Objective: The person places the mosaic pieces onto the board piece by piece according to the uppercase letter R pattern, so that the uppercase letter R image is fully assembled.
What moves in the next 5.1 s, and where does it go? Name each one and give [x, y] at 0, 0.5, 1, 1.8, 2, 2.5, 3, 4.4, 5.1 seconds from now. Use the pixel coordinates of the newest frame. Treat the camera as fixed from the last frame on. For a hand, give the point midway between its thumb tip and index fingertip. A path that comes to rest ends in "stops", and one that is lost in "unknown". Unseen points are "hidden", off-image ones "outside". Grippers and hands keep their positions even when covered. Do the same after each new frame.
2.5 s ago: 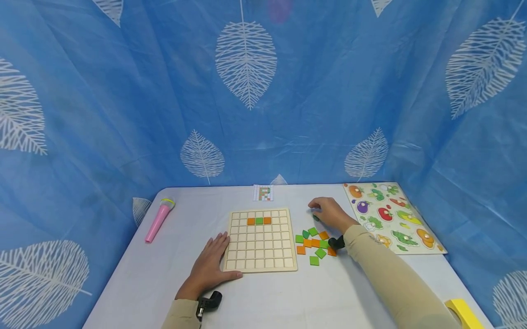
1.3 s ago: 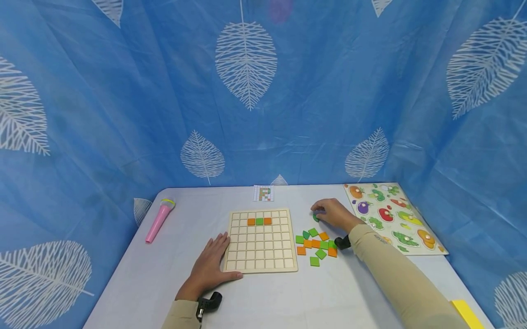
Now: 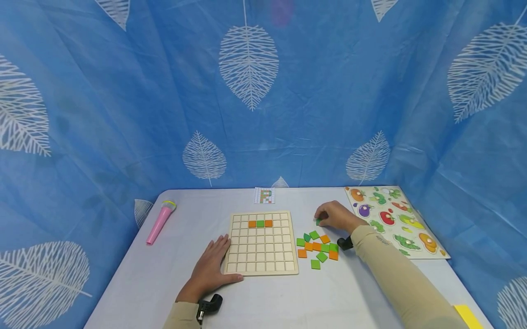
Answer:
dark green quarter-circle tile: [318, 222] [317, 221] [315, 219] [311, 218] [309, 218] [304, 217] [298, 217] [276, 222] [275, 223]
right hand: [319, 224] [319, 221] [316, 218] [313, 217] [311, 216] [304, 216] [299, 216] [277, 222] [276, 223]

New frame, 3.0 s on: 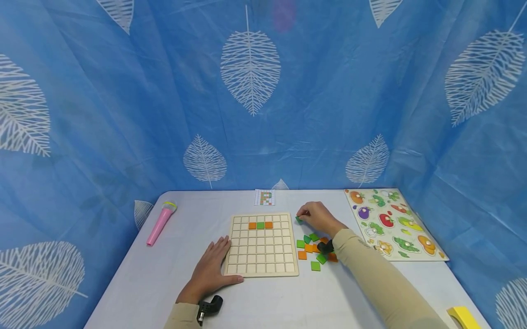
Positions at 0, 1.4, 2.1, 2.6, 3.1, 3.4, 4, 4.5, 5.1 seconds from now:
dark green quarter-circle tile: [299, 219] [277, 225] stops
right hand: [300, 218] [278, 225] [277, 226] [278, 225] [283, 221] [285, 220] [292, 222] [301, 227] [311, 230]

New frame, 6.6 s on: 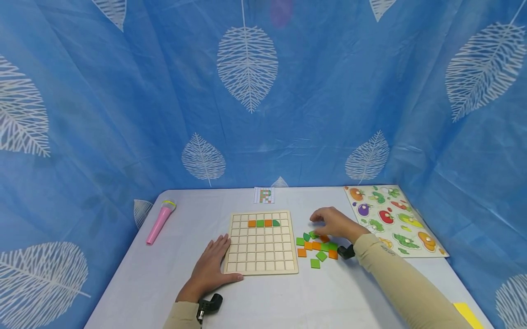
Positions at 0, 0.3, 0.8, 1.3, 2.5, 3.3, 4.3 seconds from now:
light green square tile: [314, 234] [314, 234] [314, 234] [313, 233] [306, 231] [296, 231] [282, 229]
right hand: [314, 228] [313, 229] [312, 232] [312, 234] [306, 232] [296, 231] [282, 232]

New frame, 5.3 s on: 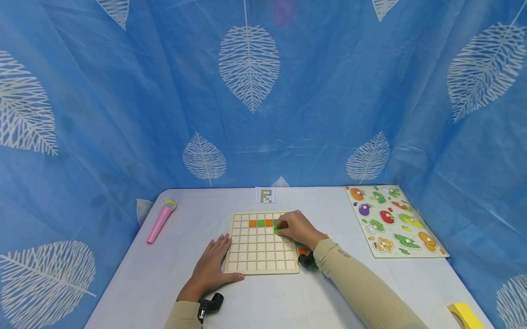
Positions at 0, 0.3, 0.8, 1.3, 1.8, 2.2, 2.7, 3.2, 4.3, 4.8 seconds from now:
right hand: [277, 232] [278, 231] [283, 228] [294, 226] [301, 233] [302, 238] [304, 239] [306, 240] stops

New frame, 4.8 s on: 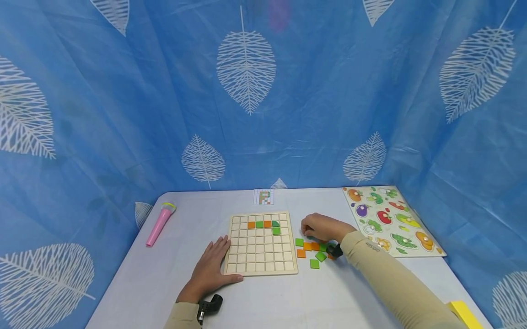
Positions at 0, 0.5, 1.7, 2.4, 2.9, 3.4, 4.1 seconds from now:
dark green quarter-circle tile: [306, 234] [304, 233] [297, 230] [288, 230] [284, 232] [280, 233] [279, 237]
right hand: [305, 237] [303, 234] [296, 228] [287, 228] [282, 228] [280, 230] [281, 234]

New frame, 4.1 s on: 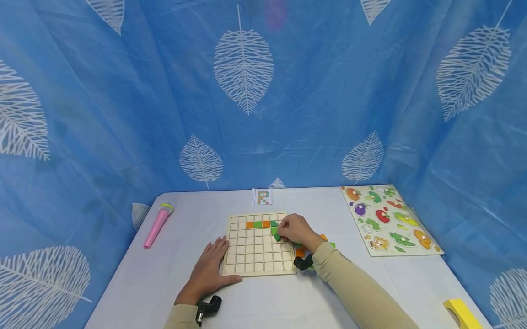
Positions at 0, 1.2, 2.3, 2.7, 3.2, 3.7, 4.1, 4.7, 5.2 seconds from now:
right hand: [280, 234] [278, 239] [283, 226] [289, 217] [296, 214] [302, 217] [306, 220] [312, 230] [316, 235]

